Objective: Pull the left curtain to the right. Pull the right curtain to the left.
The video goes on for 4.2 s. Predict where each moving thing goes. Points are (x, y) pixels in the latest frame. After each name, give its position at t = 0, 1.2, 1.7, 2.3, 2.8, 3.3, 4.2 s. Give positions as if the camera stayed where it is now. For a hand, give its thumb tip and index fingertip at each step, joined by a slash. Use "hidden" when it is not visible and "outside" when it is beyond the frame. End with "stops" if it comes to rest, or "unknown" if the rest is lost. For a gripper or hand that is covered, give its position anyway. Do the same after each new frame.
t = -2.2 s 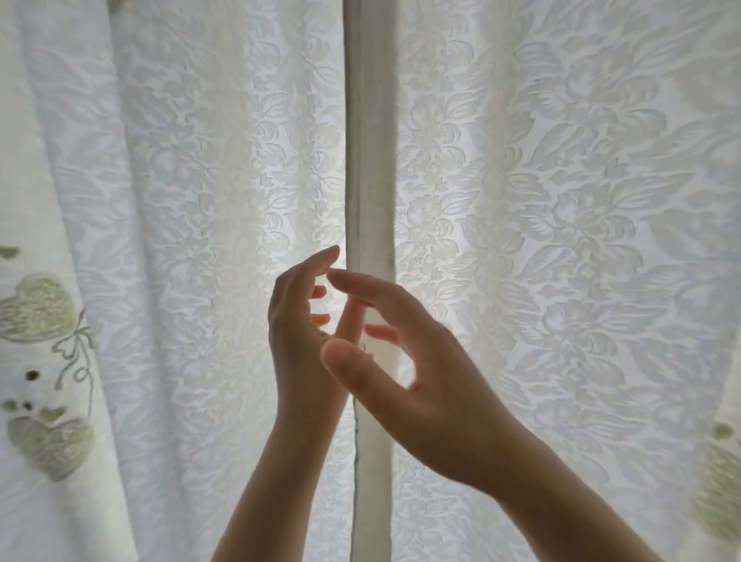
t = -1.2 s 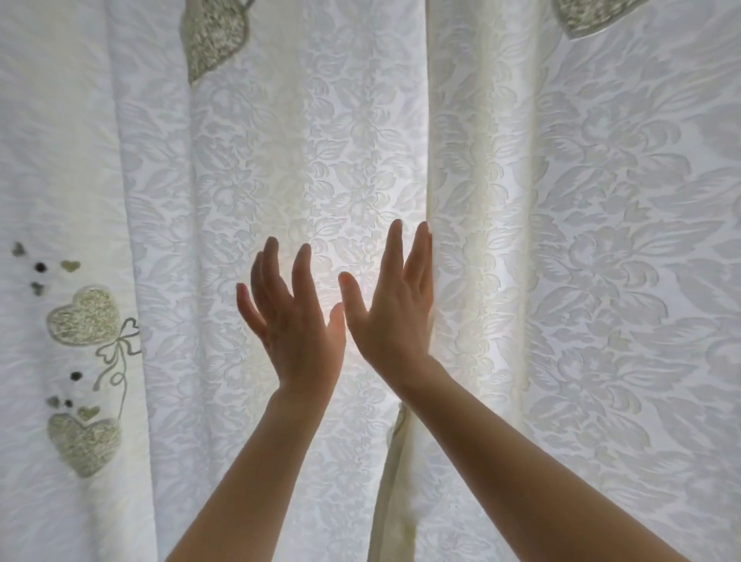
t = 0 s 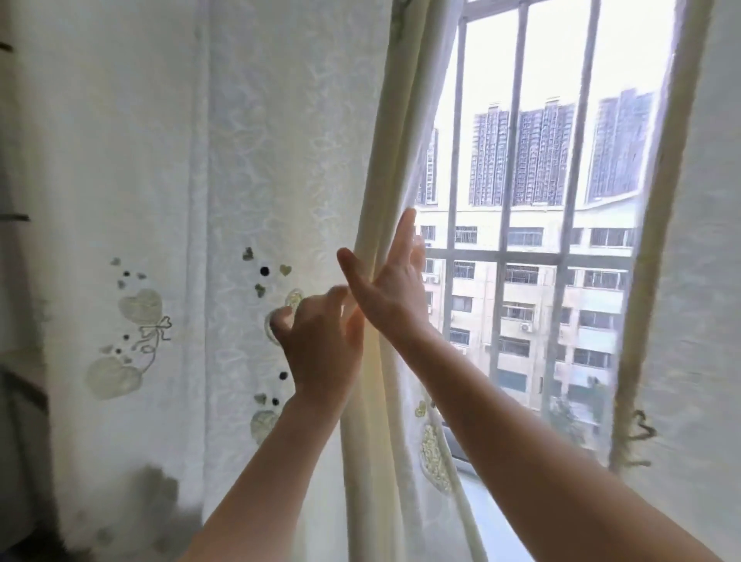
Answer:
white curtain with embroidered hearts: (249, 278) (91, 247) (49, 237) (8, 224) outside outside (48, 291)
left hand: (364, 301)/(346, 284) (140, 273)/(136, 251) (70, 258)/(59, 236) (25, 252)/(29, 249) (11, 243)/(27, 258) (31, 256)/(24, 251) (186, 290)/(189, 278)
right hand: (335, 248)/(411, 203) (132, 237)/(158, 212) (58, 228)/(82, 206) (15, 236)/(31, 230) (14, 234)/(30, 229) (20, 241)/(46, 231) (184, 275)/(191, 281)

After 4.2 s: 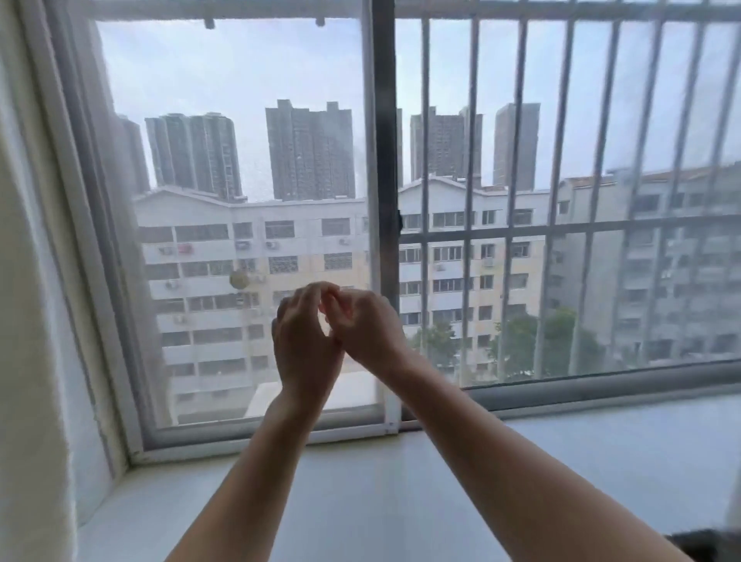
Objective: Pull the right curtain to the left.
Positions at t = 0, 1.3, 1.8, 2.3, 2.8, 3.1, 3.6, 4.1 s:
left hand: (335, 315)/(340, 295) outside outside outside outside outside outside outside
right hand: (332, 293)/(325, 301) outside outside outside outside outside outside outside

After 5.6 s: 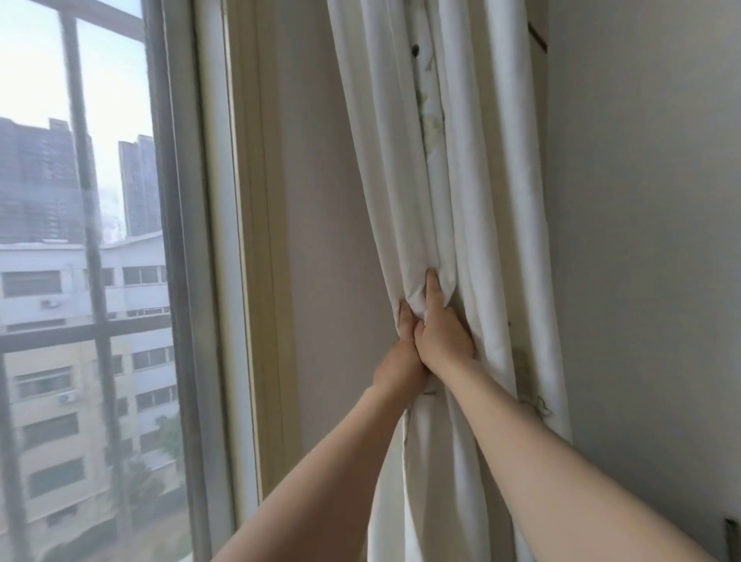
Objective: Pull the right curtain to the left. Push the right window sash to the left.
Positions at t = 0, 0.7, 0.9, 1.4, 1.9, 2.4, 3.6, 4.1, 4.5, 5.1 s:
white curtain with embroidered hearts: (469, 278) (435, 307) (407, 318) (213, 354) (213, 354) hidden hidden hidden hidden hidden
plain metal-framed window sash: (87, 295) (87, 295) (87, 295) (87, 295) (87, 295) (87, 295) outside outside outside hidden
right hand: (417, 311)/(432, 268) (366, 340)/(393, 301) (304, 364)/(331, 318) outside unknown

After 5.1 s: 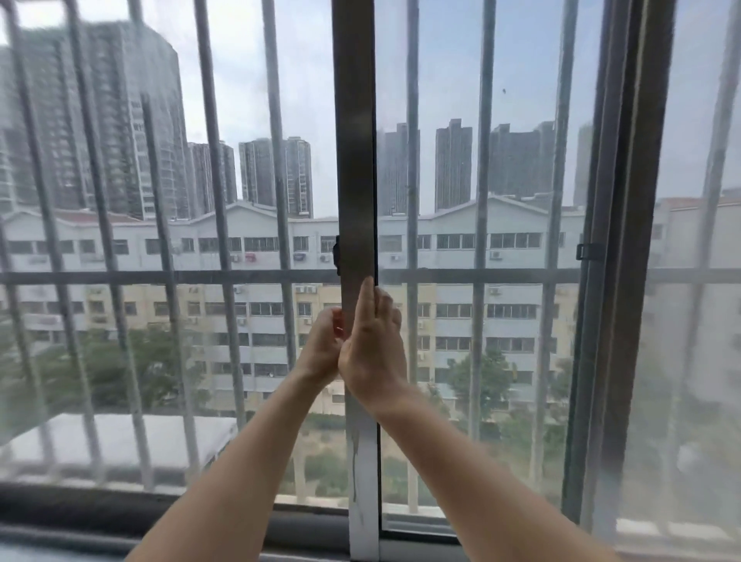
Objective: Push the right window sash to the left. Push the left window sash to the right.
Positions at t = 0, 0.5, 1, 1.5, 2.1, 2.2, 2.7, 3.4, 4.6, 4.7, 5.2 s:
plain metal-framed window sash: (538, 272) (469, 272) (427, 272) (395, 277) (373, 276) (374, 274) (369, 276) (243, 285) stops
left hand: (366, 333)/(362, 328) (314, 327)/(292, 313) (262, 320)/(251, 313) (229, 323)/(220, 309) (224, 322)/(211, 309) (224, 321)/(212, 309) (209, 335)/(206, 324) outside outside outside outside
right hand: (353, 332)/(369, 273) (296, 336)/(311, 276) (260, 337)/(266, 276) (224, 337)/(232, 278) (218, 335)/(223, 279) (218, 336)/(223, 279) (201, 334)/(198, 299) outside outside outside outside

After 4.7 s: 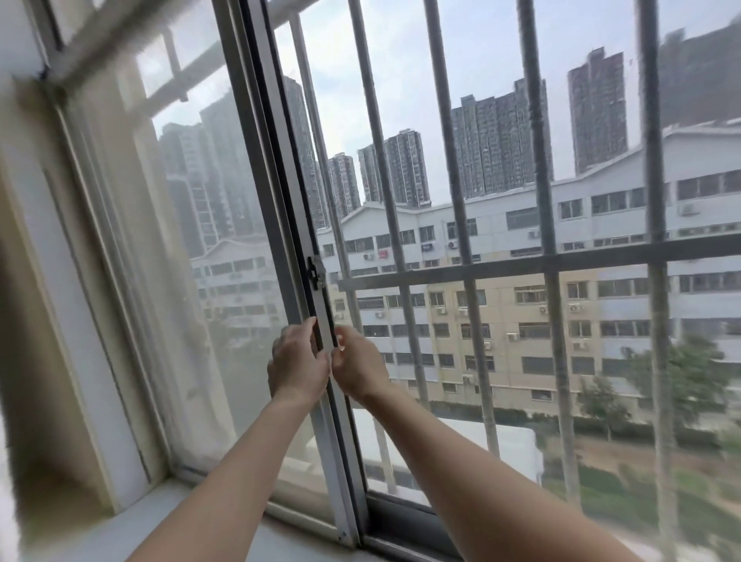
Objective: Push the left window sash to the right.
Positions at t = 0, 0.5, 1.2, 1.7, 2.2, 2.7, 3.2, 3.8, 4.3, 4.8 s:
metal-framed window sash with gold sticker: (214, 278) (165, 285) (180, 283) (259, 279) (347, 270) (462, 264) (549, 257) (631, 254) (633, 258) (641, 258)
left hand: (324, 347)/(310, 316) (317, 342)/(311, 310) (340, 343)/(315, 320) (401, 337)/(377, 326) (475, 333)/(445, 327) (595, 326)/(562, 325) outside/(683, 320) outside outside outside
right hand: (335, 346)/(334, 327) (319, 340)/(315, 340) (343, 343)/(341, 338) (403, 342)/(400, 340) (480, 342)/(479, 340) (610, 339)/(597, 334) outside outside outside outside

